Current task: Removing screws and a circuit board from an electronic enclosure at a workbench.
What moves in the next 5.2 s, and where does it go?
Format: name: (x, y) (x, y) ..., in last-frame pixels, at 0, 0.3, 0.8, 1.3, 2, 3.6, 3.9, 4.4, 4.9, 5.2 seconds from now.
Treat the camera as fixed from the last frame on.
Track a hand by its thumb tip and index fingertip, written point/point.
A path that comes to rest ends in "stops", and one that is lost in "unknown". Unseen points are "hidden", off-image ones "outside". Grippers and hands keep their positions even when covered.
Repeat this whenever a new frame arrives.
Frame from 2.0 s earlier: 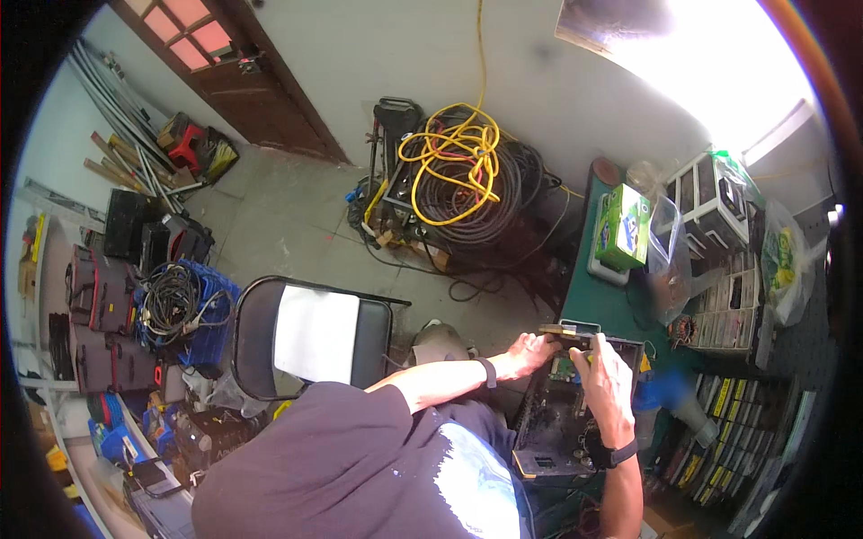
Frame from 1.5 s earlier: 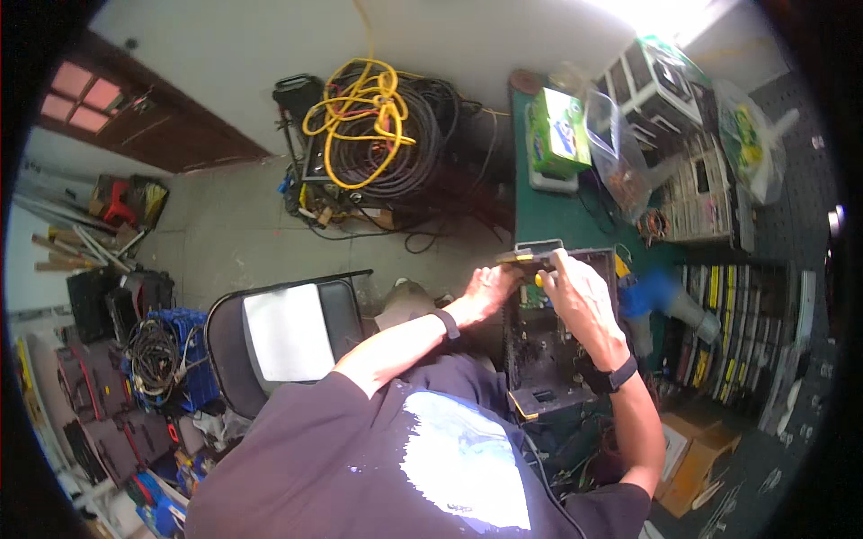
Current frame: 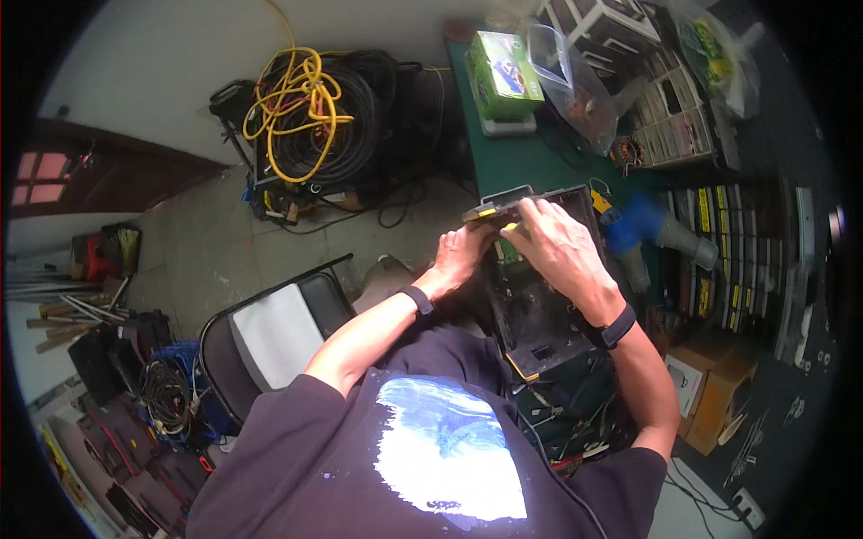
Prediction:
right hand: (519, 234)/(526, 215) (511, 249)/(512, 232) (525, 228)/(536, 215) (530, 232)/(532, 215) (524, 228)/(535, 217) (523, 237)/(523, 217) stops

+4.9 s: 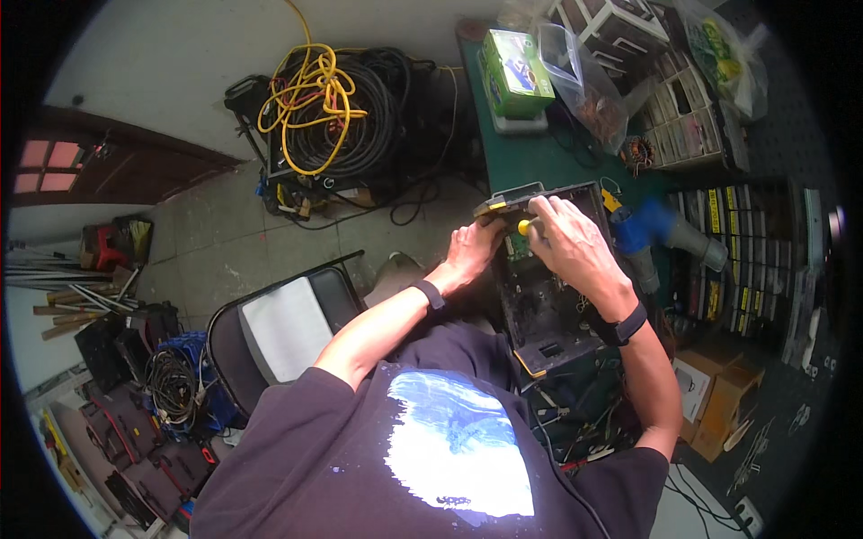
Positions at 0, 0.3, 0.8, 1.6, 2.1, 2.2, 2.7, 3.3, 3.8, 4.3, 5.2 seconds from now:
yellow and black screwdriver: (525, 226) (525, 227) (529, 226) (527, 226) (542, 245) (546, 259) (544, 268) (535, 268) (533, 267) (542, 259) (516, 265)
left hand: (503, 235)/(503, 224) (503, 235)/(505, 224) (503, 234)/(504, 224) (503, 235)/(506, 224) (495, 238)/(494, 228) (494, 243)/(491, 233) (496, 256)/(498, 267) (501, 259)/(501, 262) (510, 270)/(516, 254) (511, 266)/(517, 253) (492, 254)/(493, 258)
right hand: (532, 237)/(537, 212) (530, 235)/(533, 211) (539, 234)/(536, 213) (539, 243)/(536, 222) (557, 258)/(561, 244) (560, 270)/(564, 258) (557, 281)/(563, 268) (537, 272)/(552, 267) (537, 273)/(547, 267) (556, 238)/(549, 258) (512, 266)/(531, 264)

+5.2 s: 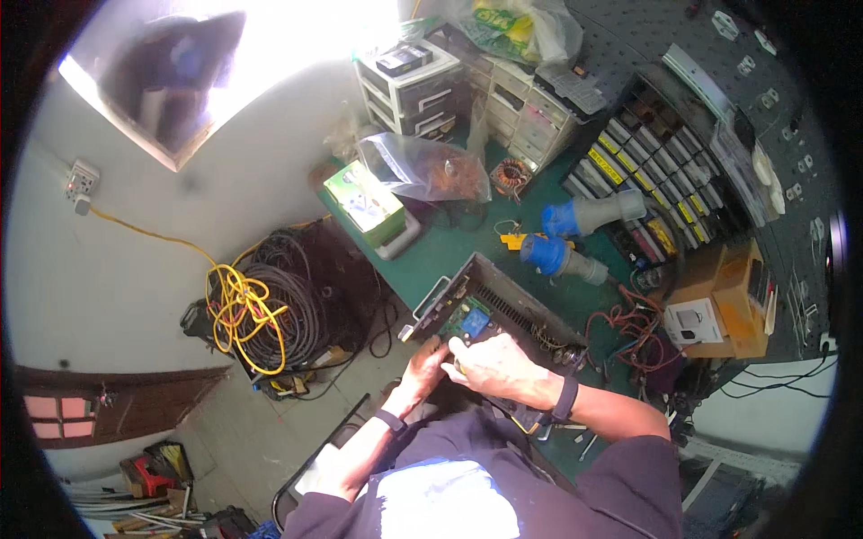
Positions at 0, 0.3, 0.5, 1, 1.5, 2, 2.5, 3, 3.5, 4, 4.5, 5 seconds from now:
right hand: (453, 367)/(468, 355) (457, 372)/(457, 360) (460, 369)/(458, 356) (452, 364)/(446, 350) (456, 367)/(452, 352) (460, 369)/(456, 355) (465, 362)/(467, 347) (464, 364)/(462, 349) (467, 363)/(468, 349) (465, 367)/(463, 355) stops

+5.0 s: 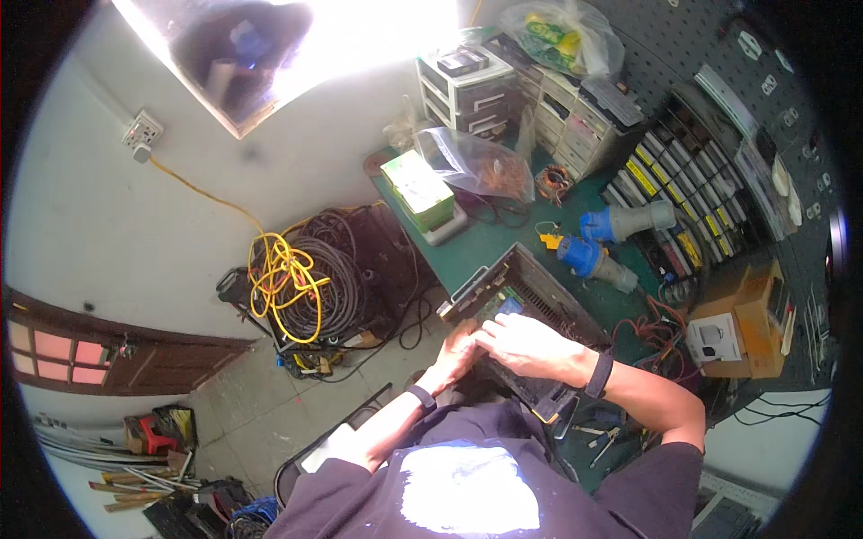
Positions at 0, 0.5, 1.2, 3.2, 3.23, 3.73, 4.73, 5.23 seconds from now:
right hand: (486, 353)/(485, 337) (486, 351)/(487, 336) (493, 340)/(492, 329) (493, 347)/(483, 330) (492, 348)/(481, 332) (497, 341)/(491, 327) (507, 343)/(497, 331) (514, 348)/(500, 335)

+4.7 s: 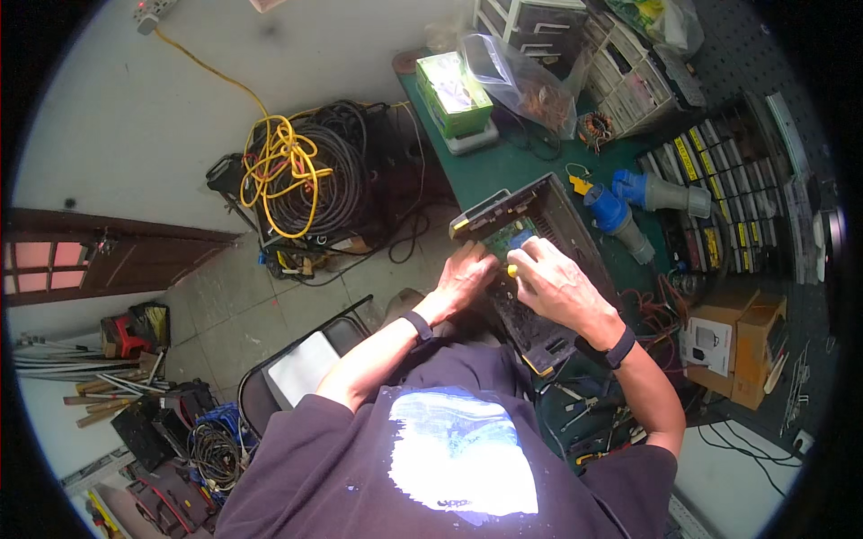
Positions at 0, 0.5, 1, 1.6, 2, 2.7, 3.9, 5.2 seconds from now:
yellow and black screwdriver: (512, 269) (511, 268) (524, 277) (575, 258) (570, 241) (569, 240) (564, 242) (560, 241)
left hand: (491, 273)/(489, 265) (493, 270)/(488, 268) (496, 270)/(485, 267) (475, 252)/(476, 264) (469, 252)/(471, 260) (464, 258)/(463, 260) (522, 270)/(519, 284) (482, 279)/(492, 276)
right hand: (522, 278)/(516, 261) (527, 285)/(516, 267) (539, 290)/(538, 277) (589, 266)/(597, 254) (582, 246)/(590, 235) (582, 245)/(589, 234) (572, 245)/(581, 234) (564, 242)/(573, 235)

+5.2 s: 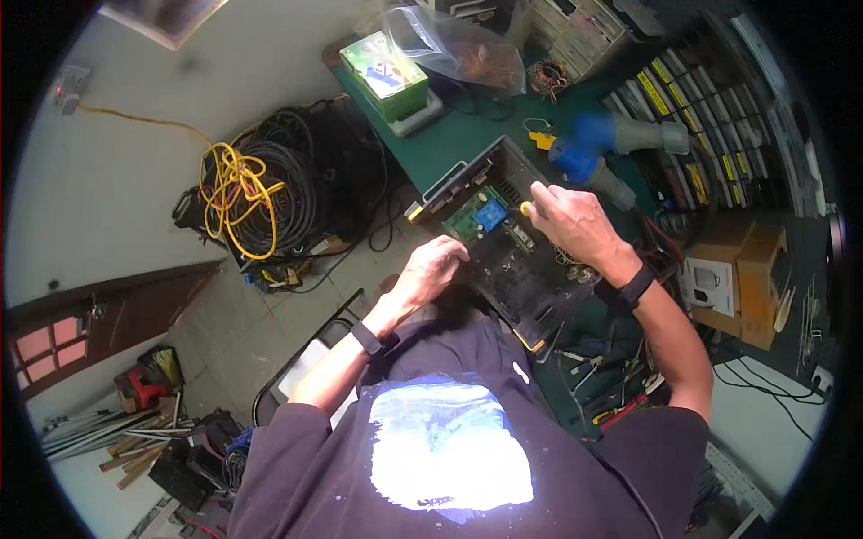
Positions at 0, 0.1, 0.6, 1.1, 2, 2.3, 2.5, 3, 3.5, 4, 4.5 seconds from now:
left hand: (455, 262)/(464, 257) (455, 263)/(465, 258) (442, 271)/(450, 268) (429, 271)/(439, 265) (440, 257)/(452, 246) (460, 254)/(473, 226) (480, 233)/(490, 203) (496, 214)/(503, 190) (505, 215)/(511, 201) (503, 213)/(506, 201) (496, 220)/(505, 203)
right hand: (531, 210)/(539, 200) (528, 227)/(533, 217) (528, 197)/(539, 182) (527, 198)/(542, 188) (513, 201)/(524, 178) (509, 207)/(526, 191) (518, 211)/(532, 191) (525, 200)/(537, 174) stops

